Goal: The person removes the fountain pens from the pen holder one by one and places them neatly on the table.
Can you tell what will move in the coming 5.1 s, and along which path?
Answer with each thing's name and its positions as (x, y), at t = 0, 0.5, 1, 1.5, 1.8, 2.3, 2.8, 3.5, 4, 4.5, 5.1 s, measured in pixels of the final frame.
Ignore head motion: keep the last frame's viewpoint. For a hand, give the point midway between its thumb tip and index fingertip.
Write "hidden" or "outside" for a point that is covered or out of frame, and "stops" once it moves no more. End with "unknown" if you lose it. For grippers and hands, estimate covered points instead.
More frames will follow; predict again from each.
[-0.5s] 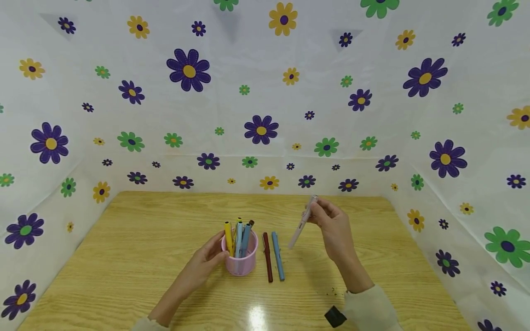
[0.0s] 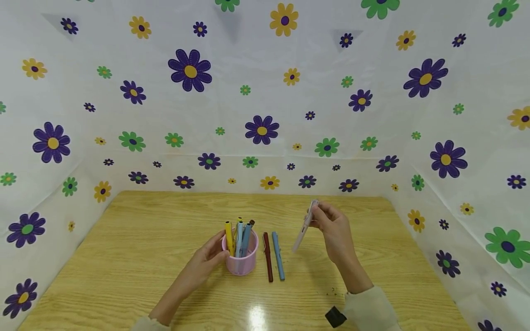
pale pink fountain pen: (305, 226) (305, 231) (304, 238) (301, 243) (298, 246) (295, 249) (292, 252) (290, 255) (289, 255) (288, 255) (286, 262)
right hand: (312, 204) (310, 210) (308, 216) (304, 220) (302, 222) (299, 224) (296, 227) (293, 229) stops

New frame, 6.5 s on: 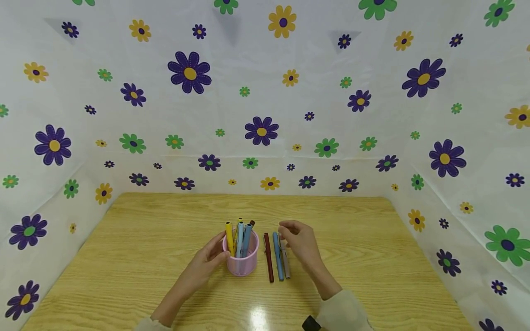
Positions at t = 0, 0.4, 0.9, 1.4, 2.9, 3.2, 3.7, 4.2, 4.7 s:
dark red fountain pen: (252, 224) (252, 224) (252, 224) (252, 224) (253, 228) (259, 223) (267, 219) (278, 220) (292, 222)
right hand: (280, 224) (271, 224) (261, 222) (254, 222) (262, 214) (270, 208) (281, 203) (294, 202) (305, 203)

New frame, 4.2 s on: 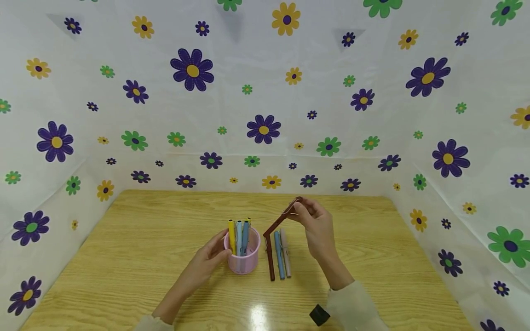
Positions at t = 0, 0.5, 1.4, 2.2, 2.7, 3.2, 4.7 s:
dark red fountain pen: (280, 219) (293, 221) (310, 229) (313, 236) (311, 242) (306, 248) (298, 252)
right hand: (296, 201) (307, 202) (323, 206) (323, 212) (318, 218) (311, 223) (301, 226)

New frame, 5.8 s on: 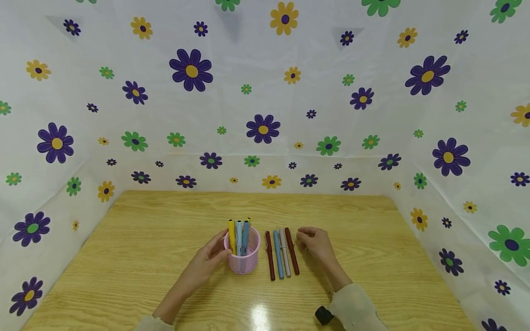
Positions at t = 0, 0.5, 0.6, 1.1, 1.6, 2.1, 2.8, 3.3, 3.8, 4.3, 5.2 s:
yellow fountain pen: (249, 219) (249, 219) (249, 219) (249, 219) (249, 219) (249, 219) (249, 219) (250, 221) (256, 227) (266, 219) (285, 219)
right hand: (298, 230) (296, 224) (293, 224) (281, 222) (265, 219) (255, 217) (250, 220) (252, 218) (262, 205) (277, 196) (294, 196)

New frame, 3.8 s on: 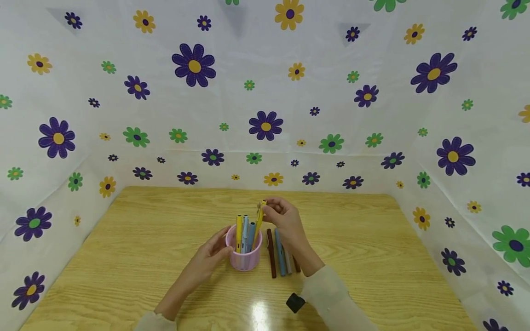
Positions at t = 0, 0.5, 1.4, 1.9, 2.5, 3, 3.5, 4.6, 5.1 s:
yellow fountain pen: (258, 225) (269, 217) (288, 218) (297, 221) (309, 225) (316, 231) (317, 236) (313, 243) (311, 244)
right hand: (264, 203) (279, 194) (297, 194) (306, 197) (317, 201) (323, 206) (323, 211) (318, 218) (315, 220)

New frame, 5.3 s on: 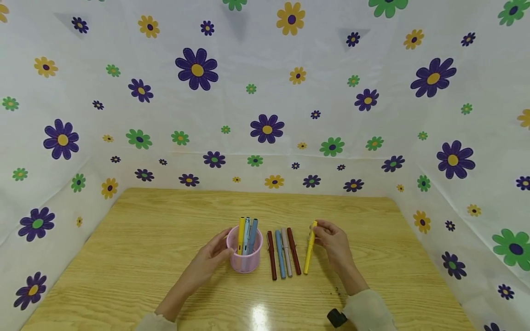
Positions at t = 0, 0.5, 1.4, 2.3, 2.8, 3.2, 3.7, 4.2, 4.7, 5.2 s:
right hand: (314, 222) (313, 223) (309, 224) (307, 226) (308, 225) (304, 220) (295, 218) (283, 216) (272, 217) (262, 219)

